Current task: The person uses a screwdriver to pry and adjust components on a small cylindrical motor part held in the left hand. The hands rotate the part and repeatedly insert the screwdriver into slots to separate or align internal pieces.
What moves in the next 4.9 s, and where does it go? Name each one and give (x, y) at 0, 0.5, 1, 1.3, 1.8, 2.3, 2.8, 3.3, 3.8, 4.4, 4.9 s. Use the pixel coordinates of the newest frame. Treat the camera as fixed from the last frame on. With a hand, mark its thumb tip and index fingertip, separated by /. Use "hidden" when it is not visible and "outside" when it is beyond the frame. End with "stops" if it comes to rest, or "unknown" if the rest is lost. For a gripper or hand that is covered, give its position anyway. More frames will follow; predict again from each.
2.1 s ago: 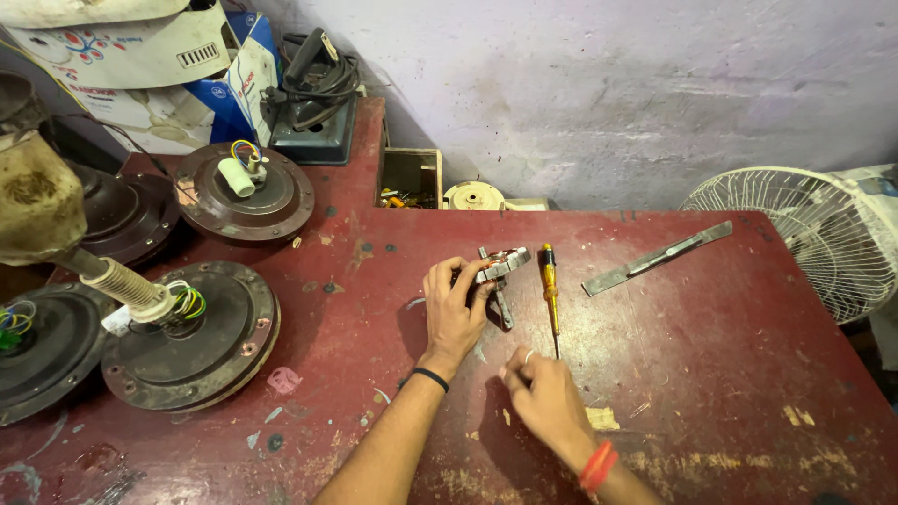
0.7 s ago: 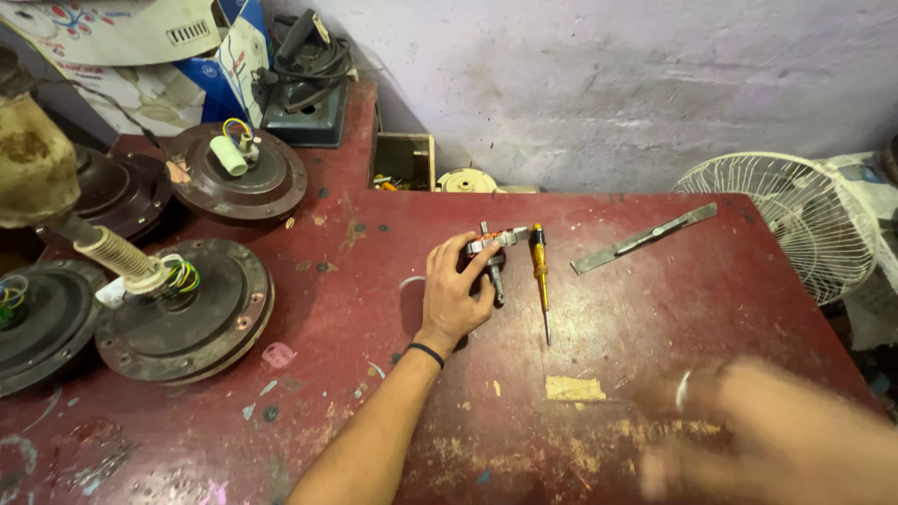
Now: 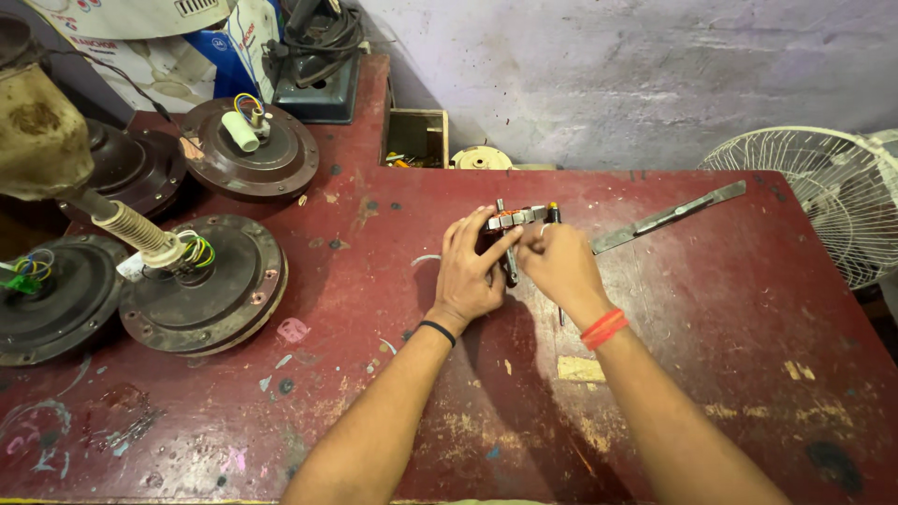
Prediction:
left hand: (495, 265)/(518, 226) (495, 266)/(505, 227) (496, 267)/(500, 213) (496, 263)/(494, 213) (497, 260)/(492, 211) (500, 240)/(489, 214) (494, 241)/(486, 214) (488, 239)/(487, 212) (486, 239)/(488, 212) (492, 243)/(489, 215) (502, 239)/(493, 216)
right hand: (524, 250)/(524, 249) (519, 222)/(517, 212) (512, 207)/(516, 202) (520, 225)/(525, 223) (521, 215)/(523, 217) (517, 238)/(520, 237) (507, 241)/(510, 242) (506, 243)/(508, 246) (504, 241)/(505, 242) (511, 246)/(510, 247) (506, 309)/(507, 310)

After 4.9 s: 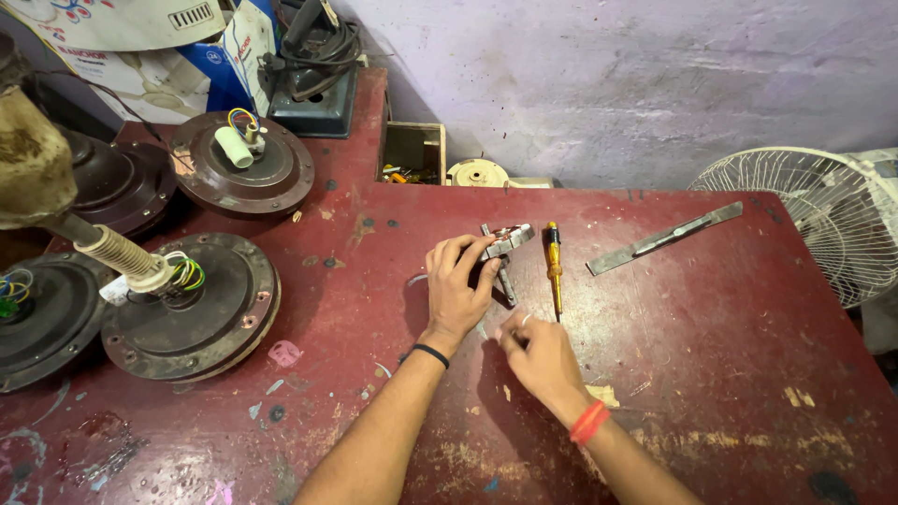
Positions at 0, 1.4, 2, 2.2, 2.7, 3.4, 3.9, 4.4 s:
left hand: (498, 261)/(490, 237) (488, 262)/(487, 230) (490, 277)/(510, 237) (493, 285)/(520, 255) (487, 285)/(499, 249) (494, 282)/(503, 250) stops
right hand: (502, 331)/(503, 332) (508, 252)/(512, 230) (505, 278)/(507, 272) (508, 306)/(500, 302) (519, 225)/(522, 219) (512, 220)/(529, 219) (527, 263)/(531, 260) (520, 251)/(522, 258)

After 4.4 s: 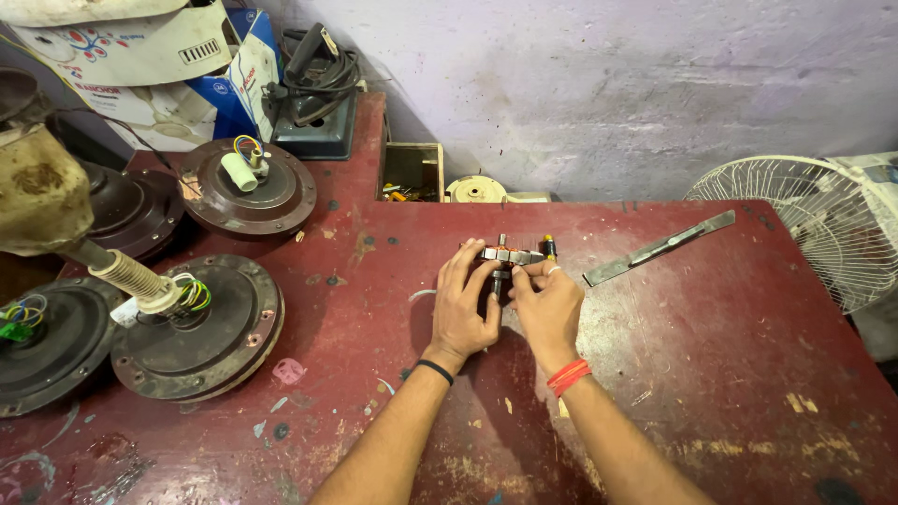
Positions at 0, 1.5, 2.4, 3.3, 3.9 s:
left hand: (492, 296)/(494, 262) (493, 275)/(480, 251) (487, 275)/(479, 251) (482, 289)/(501, 275) (485, 293)/(491, 255)
right hand: (517, 266)/(519, 273) (512, 290)/(515, 294) (510, 285)/(520, 272) (500, 320)/(499, 314) (515, 256)/(518, 251)

